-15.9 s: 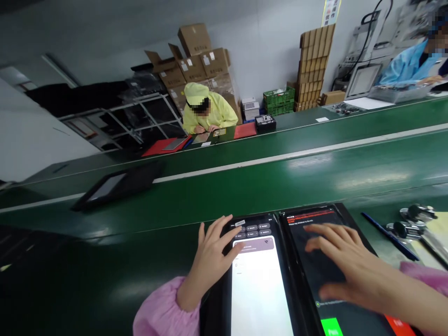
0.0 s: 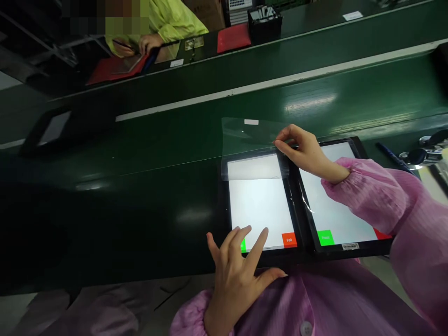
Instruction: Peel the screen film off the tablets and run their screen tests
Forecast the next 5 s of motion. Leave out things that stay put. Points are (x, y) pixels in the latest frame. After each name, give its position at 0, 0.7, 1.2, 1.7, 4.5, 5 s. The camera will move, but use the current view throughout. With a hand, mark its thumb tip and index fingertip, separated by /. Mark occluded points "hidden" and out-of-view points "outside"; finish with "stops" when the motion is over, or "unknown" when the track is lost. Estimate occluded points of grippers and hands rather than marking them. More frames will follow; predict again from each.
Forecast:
black tray with two tablets: (302, 201) (302, 201) (302, 201) (302, 201) (245, 205) (238, 215)
clear screen film: (253, 154) (253, 157) (255, 175) (254, 207) stops
left hand: (281, 265)/(264, 231) (278, 307)/(278, 294) (244, 275)/(221, 243) (246, 285)/(236, 249) (222, 154)/(238, 153) (223, 153)/(237, 160)
right hand: (275, 142)/(278, 144) (271, 143)/(278, 146) (272, 172)/(275, 171) (348, 262)/(326, 246) unknown

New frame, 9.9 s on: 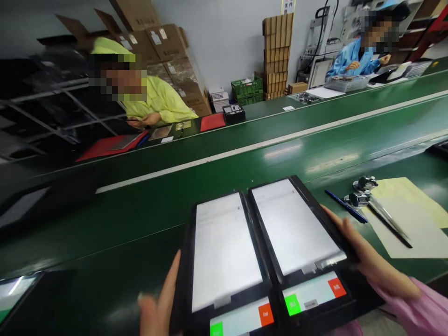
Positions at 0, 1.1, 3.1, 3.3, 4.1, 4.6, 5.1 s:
black tray with two tablets: (262, 241) (295, 161) stops
black tray with two tablets: (277, 308) (268, 260) (270, 265) stops
clear screen film: (295, 227) (302, 157) stops
clear screen film: (224, 250) (276, 163) stops
clear screen film: (314, 295) (314, 295) (294, 307) (299, 313) outside (299, 244) (307, 253)
clear screen film: (242, 319) (242, 319) (242, 319) (242, 319) (231, 314) outside hidden
left hand: (150, 267)/(183, 238) (290, 312)/(290, 335) (234, 217)/(236, 216) (238, 218)/(241, 217) (228, 321)/(237, 323) outside unknown
right hand: (337, 212)/(309, 203) (296, 194)/(290, 194) outside unknown

